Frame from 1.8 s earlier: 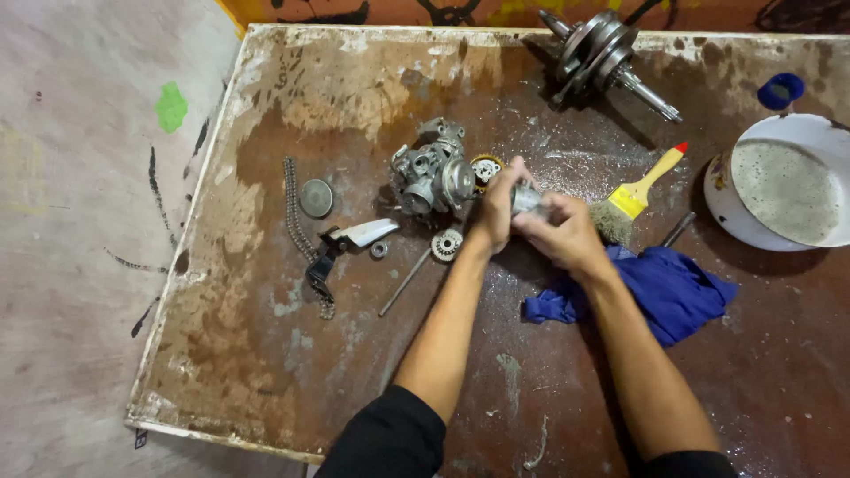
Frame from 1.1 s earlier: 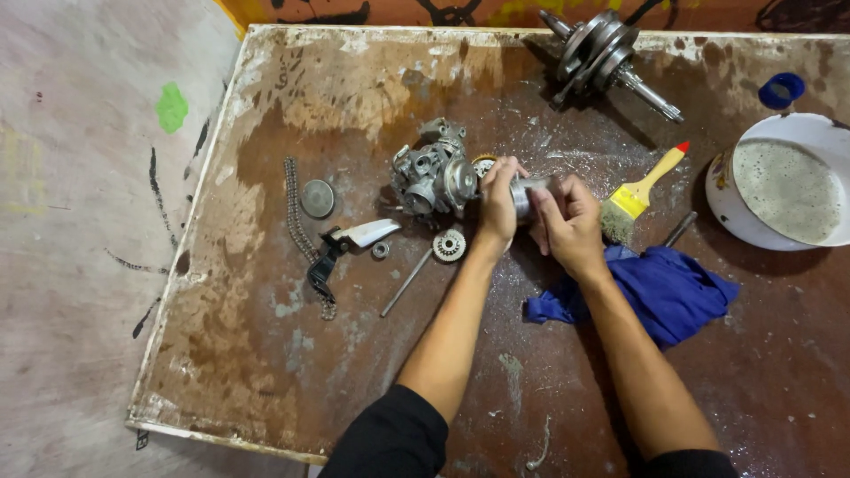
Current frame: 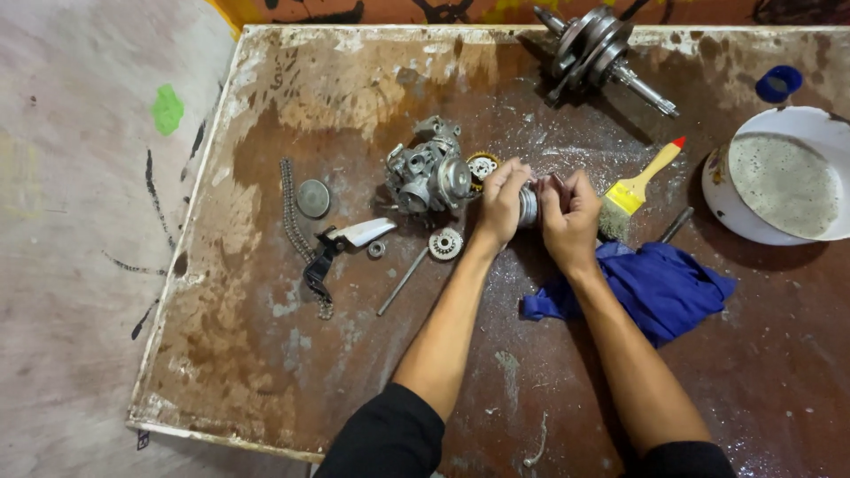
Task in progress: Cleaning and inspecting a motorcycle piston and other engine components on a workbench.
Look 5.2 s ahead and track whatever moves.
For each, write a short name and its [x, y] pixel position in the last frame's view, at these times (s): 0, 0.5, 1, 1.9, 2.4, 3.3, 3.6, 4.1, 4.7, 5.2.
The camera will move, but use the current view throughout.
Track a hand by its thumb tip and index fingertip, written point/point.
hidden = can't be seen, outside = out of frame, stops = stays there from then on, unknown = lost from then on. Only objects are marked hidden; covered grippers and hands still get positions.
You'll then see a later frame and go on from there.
left hand: [526, 171]/[524, 186] [516, 161]/[520, 176] [523, 162]/[524, 180] [514, 156]/[529, 180] [513, 156]/[530, 184] [499, 152]/[522, 173] stops
right hand: [548, 182]/[562, 202] [548, 182]/[563, 203] [552, 186]/[566, 199] [551, 189]/[567, 199] [557, 171]/[566, 185] [534, 192]/[529, 201] [536, 198]/[535, 202] [538, 190]/[532, 203] [530, 204]/[532, 204] [533, 201]/[532, 206]

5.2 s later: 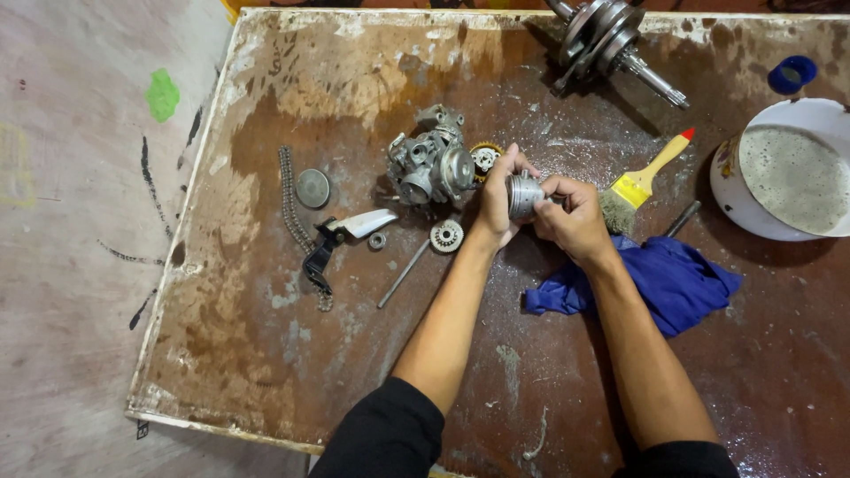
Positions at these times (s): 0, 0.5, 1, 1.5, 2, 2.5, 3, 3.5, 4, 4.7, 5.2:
small brown piece of sandpaper: [556, 200] [555, 205] [557, 206] [793, 136] [782, 132] [772, 128] [678, 157] [580, 186] [542, 204] [556, 197] [560, 199]
left hand: [510, 149]/[527, 173] [510, 150]/[526, 169] [517, 151]/[530, 173] [516, 150]/[536, 173] [522, 145]/[543, 168] [518, 138]/[544, 160] [526, 143]/[549, 169] [512, 144]/[534, 167] stops
right hand: [538, 200]/[537, 205] [532, 205]/[535, 204] [531, 202]/[538, 215] [753, 143]/[833, 103] [792, 146]/[817, 161] [796, 134]/[813, 147] [555, 177]/[562, 201] [595, 161]/[596, 160] [540, 185]/[548, 166] [539, 185]/[542, 203] [538, 194]/[538, 217]

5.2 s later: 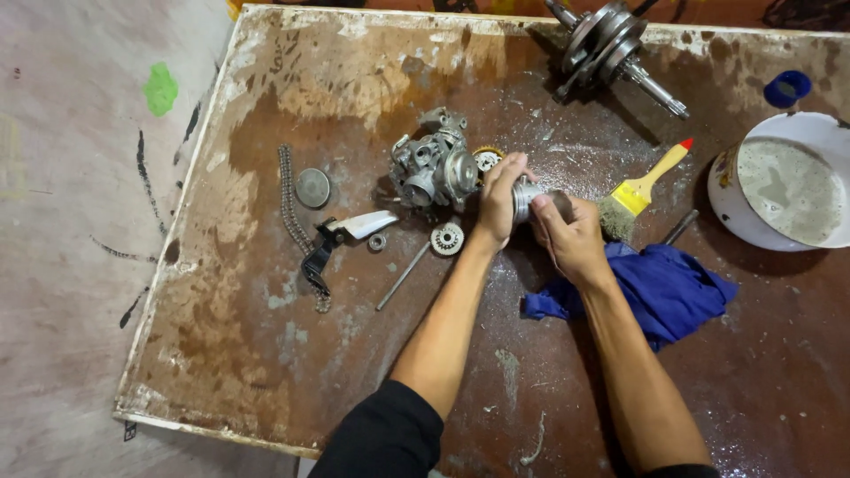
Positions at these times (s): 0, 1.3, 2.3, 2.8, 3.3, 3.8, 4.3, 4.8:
small brown piece of sandpaper: [560, 206] hidden [560, 206] [553, 191] [639, 182] [727, 172] [819, 161] [803, 151]
left hand: [522, 161]/[530, 173] [544, 175]/[539, 197] [515, 154]/[535, 180] [524, 163]/[530, 190] [515, 155]/[536, 186] [522, 144]/[543, 172] stops
right hand: [539, 200]/[539, 222] [556, 185]/[546, 215] [563, 182]/[554, 193] [546, 188]/[534, 207] [734, 141]/[741, 141] [781, 181]/[786, 174] [834, 157]/[823, 148] [839, 130]/[842, 181]

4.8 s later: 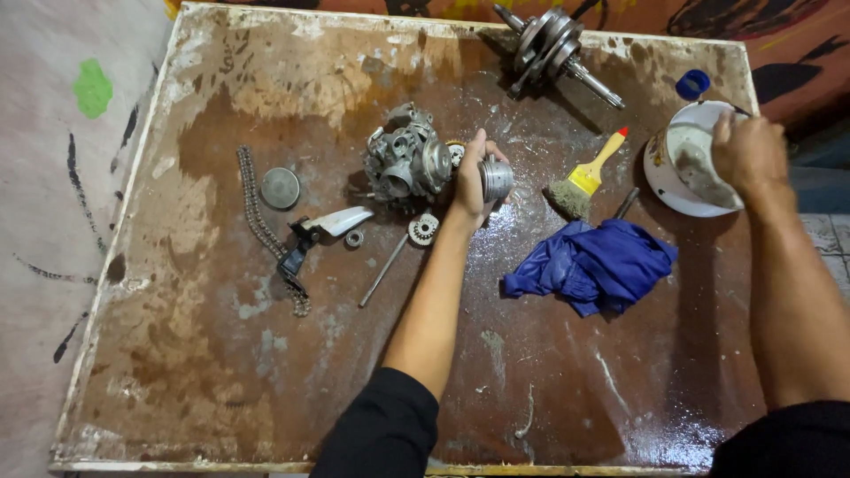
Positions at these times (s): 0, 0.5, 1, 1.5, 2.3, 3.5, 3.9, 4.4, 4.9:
silver metal piston: [495, 179] [492, 176] [498, 187] [495, 187] [490, 171] [497, 168] [498, 169] [483, 164] [484, 163]
small brown piece of sandpaper: [703, 131] [690, 123] [624, 134] [544, 148] [516, 170] [530, 159] [531, 159] [515, 149] [509, 142]
left hand: [480, 133]/[501, 163] [468, 129]/[498, 158] [467, 134]/[503, 172] [457, 134]/[499, 166] [470, 133]/[491, 155] [464, 131]/[490, 151] [466, 131]/[494, 151] [452, 127]/[481, 143] [453, 127]/[482, 141]
right hand: [726, 112]/[732, 154] [718, 127]/[712, 120] [516, 149]/[516, 147] [537, 143]/[543, 142] [513, 171]/[510, 153] [532, 163]/[528, 158] [531, 159]/[529, 153] [513, 159]/[511, 129] [509, 168]/[503, 130]

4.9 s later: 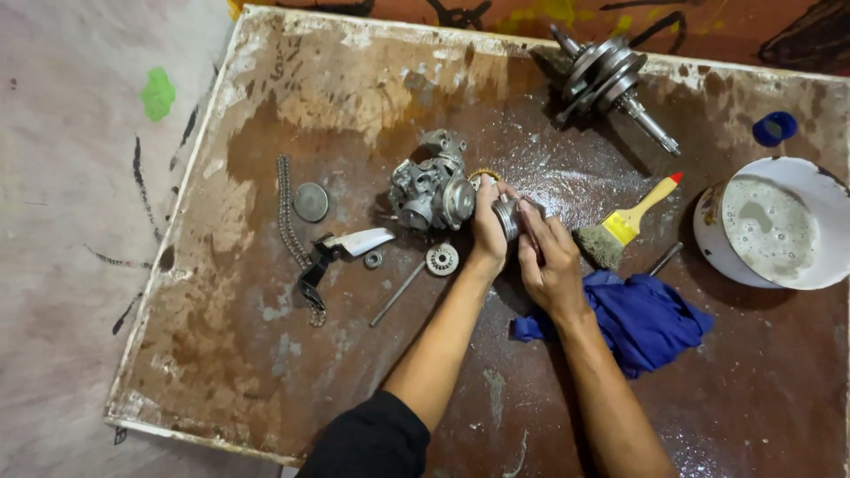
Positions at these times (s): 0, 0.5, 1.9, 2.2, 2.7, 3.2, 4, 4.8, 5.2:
silver metal piston: [507, 218] [508, 220] hidden [512, 225] [518, 226] [515, 231] [523, 226] stops
small brown piece of sandpaper: [530, 212] [530, 212] [510, 210] [516, 225] [529, 239] [520, 224] [571, 237] [546, 237] [527, 247]
left hand: [480, 178]/[509, 195] [484, 186]/[507, 197] [495, 185]/[518, 206] [499, 182]/[523, 208] [500, 181]/[524, 204] [502, 187]/[523, 213] [502, 181]/[528, 205] [503, 179]/[530, 203] [519, 187]/[526, 219]
right hand: [527, 237]/[526, 201] [528, 236]/[528, 199] [507, 244]/[507, 214] [517, 247]/[518, 217] [532, 246]/[533, 221] [528, 240]/[528, 210] [558, 253]/[560, 227] [543, 256]/[543, 234] [535, 221]/[532, 213]

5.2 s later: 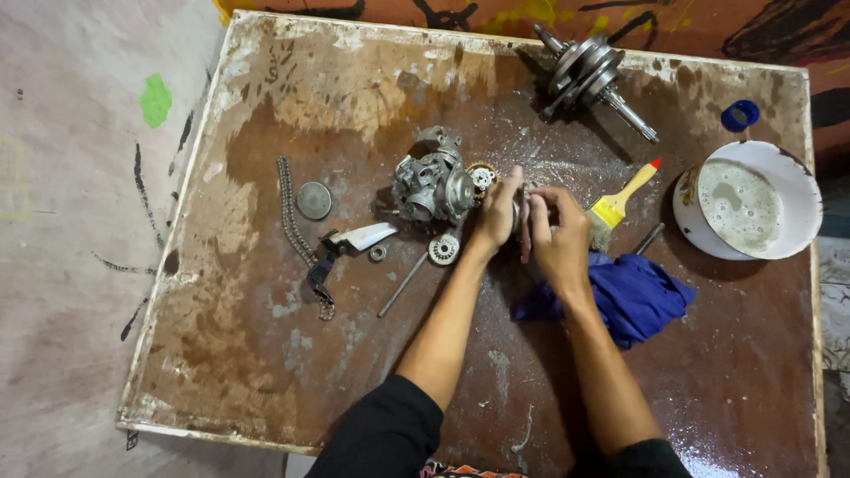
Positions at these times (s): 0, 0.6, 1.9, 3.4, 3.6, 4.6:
silver metal piston: [522, 207] [514, 207] [519, 195] [521, 193] [519, 193] [513, 186]
small brown piece of sandpaper: [526, 228] [518, 223] [733, 206] hidden hidden hidden
left hand: [514, 171]/[521, 202] [501, 171]/[517, 190] [493, 162]/[529, 189] [498, 162]/[524, 193] [498, 165]/[526, 198] [492, 159]/[521, 195]
right hand: [533, 202]/[530, 195] [523, 227]/[523, 207] [722, 200]/[745, 200] [769, 169]/[741, 211] [756, 169]/[733, 208] [787, 169]/[785, 168]

